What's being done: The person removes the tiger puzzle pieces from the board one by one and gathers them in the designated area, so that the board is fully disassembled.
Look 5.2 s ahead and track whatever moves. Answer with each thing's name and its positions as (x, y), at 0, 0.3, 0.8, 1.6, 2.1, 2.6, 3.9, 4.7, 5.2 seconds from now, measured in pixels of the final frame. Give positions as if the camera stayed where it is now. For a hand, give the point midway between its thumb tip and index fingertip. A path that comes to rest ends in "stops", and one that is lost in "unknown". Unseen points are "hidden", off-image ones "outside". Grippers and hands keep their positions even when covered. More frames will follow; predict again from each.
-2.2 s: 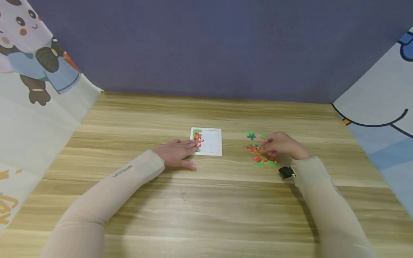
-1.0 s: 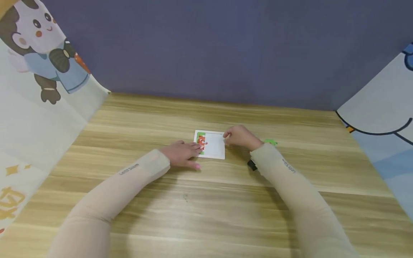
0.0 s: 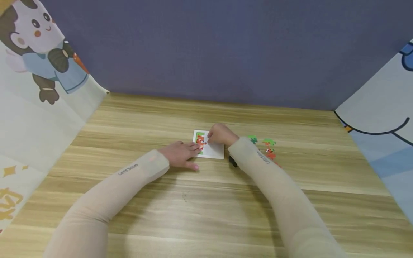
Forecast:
green and orange corner puzzle piece: (200, 135) (200, 135) (200, 135) (200, 134) (200, 134) (203, 137) (218, 130) (240, 130) (255, 131)
right hand: (210, 140) (207, 141) (205, 140) (206, 139) (203, 137) (206, 137) (220, 128) (242, 128) (259, 128)

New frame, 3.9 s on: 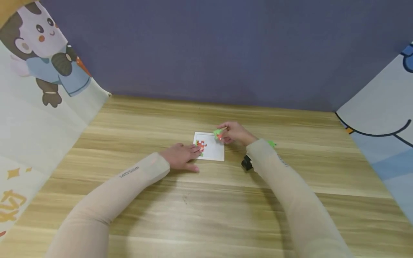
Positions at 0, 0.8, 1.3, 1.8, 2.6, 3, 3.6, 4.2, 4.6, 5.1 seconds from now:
green and orange corner puzzle piece: (218, 135) (240, 136) (256, 137) (274, 138) (286, 141) (285, 142) (285, 144) (283, 144) hidden hidden
right hand: (221, 132) (243, 133) (260, 134) (278, 135) (292, 138) (291, 139) (291, 142) (290, 142) (277, 137) (259, 138)

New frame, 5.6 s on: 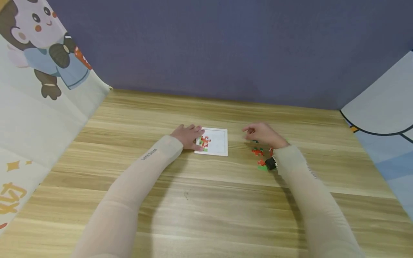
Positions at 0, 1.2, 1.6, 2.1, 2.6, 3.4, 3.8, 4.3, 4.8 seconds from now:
orange tiger edge puzzle piece: (205, 140) (205, 140) (205, 140) (205, 140) (205, 140) (205, 136) (205, 136) (206, 136) (218, 135)
right hand: (246, 134) (217, 134) (212, 137) (209, 138) (208, 139) (209, 136) (209, 136) (211, 136) (223, 135)

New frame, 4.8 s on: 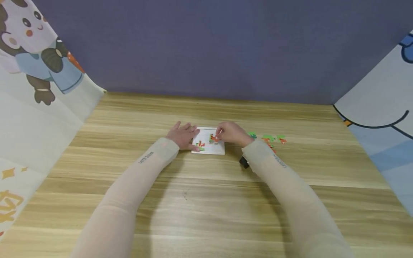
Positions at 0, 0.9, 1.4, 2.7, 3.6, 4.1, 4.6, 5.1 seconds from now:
orange tiger edge puzzle piece: (214, 138) (252, 140) (270, 143) (285, 147) (287, 163) (291, 154) (290, 150) (290, 146)
right hand: (220, 137) (258, 138) (277, 140) (291, 146) (293, 160) (295, 153) unknown

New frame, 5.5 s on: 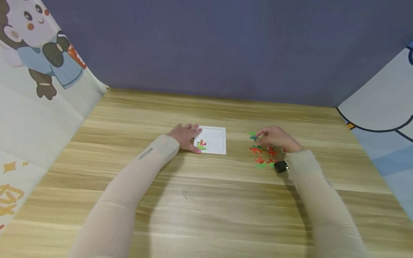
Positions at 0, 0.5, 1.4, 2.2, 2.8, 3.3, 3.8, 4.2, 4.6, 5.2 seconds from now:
light green corner puzzle piece: (201, 145) (201, 145) (201, 145) (202, 142) (203, 141) (213, 139) (233, 134) (251, 136) (268, 140) (284, 143)
right hand: (258, 140) (236, 138) (208, 136) (204, 138) (205, 136) (216, 134) (236, 129) (253, 131) (271, 134) (287, 136)

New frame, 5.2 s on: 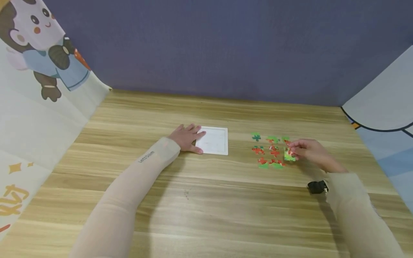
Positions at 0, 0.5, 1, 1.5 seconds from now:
light green corner puzzle piece: (290, 156) (296, 168) (301, 165) (301, 167)
right hand: (293, 148) (300, 160) (304, 159) (304, 162)

